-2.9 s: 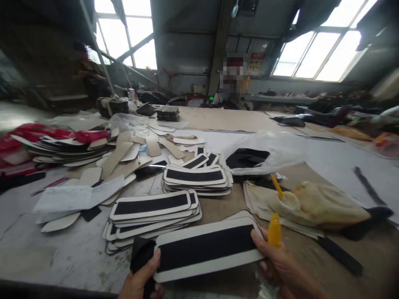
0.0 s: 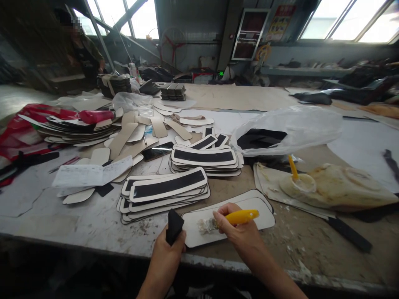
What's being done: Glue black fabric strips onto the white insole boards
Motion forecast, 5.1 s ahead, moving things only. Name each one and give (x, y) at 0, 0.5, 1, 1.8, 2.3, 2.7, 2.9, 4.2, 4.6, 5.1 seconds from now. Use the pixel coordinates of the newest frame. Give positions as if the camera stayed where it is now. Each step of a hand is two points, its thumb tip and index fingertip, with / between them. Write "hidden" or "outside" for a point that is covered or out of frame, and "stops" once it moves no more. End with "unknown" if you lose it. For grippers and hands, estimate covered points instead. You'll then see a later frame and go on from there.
yellow-handled glue brush: (229, 219) (277, 214) (254, 227) (206, 241) (250, 229) (228, 298) outside outside (248, 298) (209, 221)
bundle of black fabric strips: (174, 227) (174, 228) (174, 229) (185, 251) (175, 259) (150, 256) (142, 251) (151, 276) (183, 264) (169, 222)
black fabric strip: hidden hidden hidden hidden (219, 223) (207, 260) (206, 277) outside (216, 298) (248, 251)
right hand: (216, 212)/(220, 221) (267, 206)/(269, 214) (247, 217)/(247, 225) (203, 243)/(207, 252) (227, 229)/(237, 236) (223, 268)/(227, 283) (226, 277)/(224, 289) outside (224, 294)/(213, 290) (207, 224)/(204, 230)

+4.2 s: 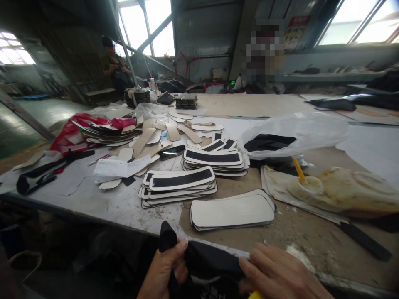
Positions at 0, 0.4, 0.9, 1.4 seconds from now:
yellow-handled glue brush: (257, 296) (243, 258) (215, 207) (207, 204)
bundle of black fabric strips: (168, 239) (193, 233) (181, 205) (183, 205)
black fabric strip: (221, 262) (217, 257) (247, 231) (245, 229)
left hand: (187, 240)/(180, 253) (216, 245)/(208, 251) (195, 205)/(189, 210) (193, 206)/(190, 217)
right hand: (252, 274)/(244, 267) (224, 251)/(216, 252) (213, 209)/(211, 214) (207, 205)/(206, 208)

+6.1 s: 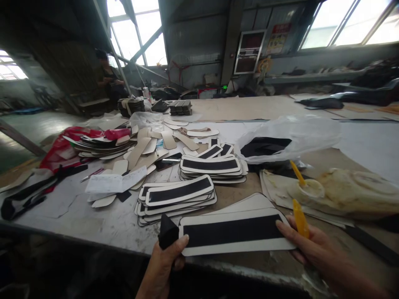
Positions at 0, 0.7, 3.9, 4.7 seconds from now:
white insole board: (234, 232) (230, 237) (242, 242) (222, 237)
yellow-handled glue brush: (304, 238) (306, 254) (292, 210) (237, 218)
bundle of black fabric strips: (167, 233) (162, 235) hidden (190, 209)
black fabric strip: (234, 232) (230, 237) (242, 242) (222, 237)
left hand: (186, 234)/(181, 243) (178, 227)/(178, 227) unknown
right hand: (276, 223)/(291, 244) (276, 240)/(280, 248) (268, 208)/(274, 218) (223, 214)/(215, 212)

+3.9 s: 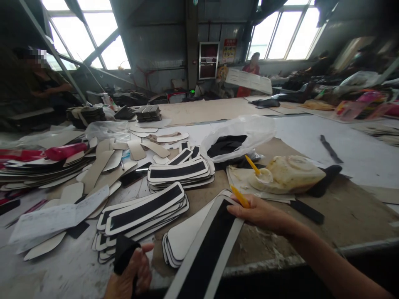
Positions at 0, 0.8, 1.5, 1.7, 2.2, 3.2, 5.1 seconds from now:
white insole board: (209, 249) (190, 250) (187, 247) (189, 248) (194, 233) (194, 233) (191, 241)
yellow-handled glue brush: (246, 204) (203, 226) (203, 211) (203, 208) (230, 186) (238, 206) (246, 213)
bundle of black fabric strips: hidden (155, 229) (154, 227) (159, 226) (141, 254) hidden hidden
black fabric strip: (209, 249) (190, 250) (187, 247) (189, 248) (194, 233) (194, 233) (191, 241)
right hand: (227, 208)/(235, 215) (187, 226)/(182, 224) unknown

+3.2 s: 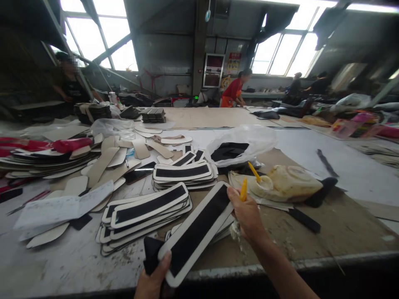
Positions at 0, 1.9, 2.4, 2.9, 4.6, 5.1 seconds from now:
white insole board: (198, 231) (196, 238) (188, 236) (148, 227) (159, 227) (177, 243)
yellow-handled glue brush: (241, 208) (249, 214) (238, 220) (209, 229) (214, 241) (221, 209)
bundle of black fabric strips: hidden hidden hidden (159, 255) (146, 250) (160, 263)
black fabric strip: (198, 231) (196, 238) (188, 236) (148, 227) (159, 227) (177, 243)
right hand: (229, 189)/(231, 197) (230, 205)/(235, 217) (223, 202)/(226, 217) (193, 215)/(197, 227) (193, 232)/(197, 248) (204, 206)/(205, 212)

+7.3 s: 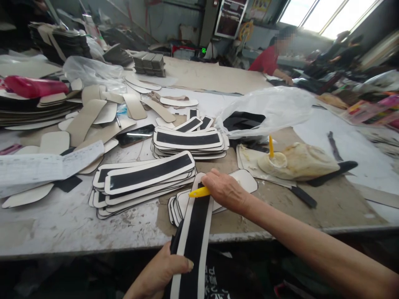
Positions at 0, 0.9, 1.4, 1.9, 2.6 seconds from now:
white insole board: (195, 235) (206, 228) (214, 221) (226, 236) (210, 233)
yellow-handled glue brush: (206, 192) (211, 168) (245, 181) (247, 192) (233, 194)
bundle of black fabric strips: (176, 241) hidden hidden (173, 214) (174, 193)
black fabric strip: (195, 235) (206, 228) (214, 221) (226, 236) (210, 233)
right hand: (206, 182)/(204, 185) (216, 166)/(215, 170) (224, 181)/(220, 178) (226, 196)/(214, 187) (216, 192)/(212, 204)

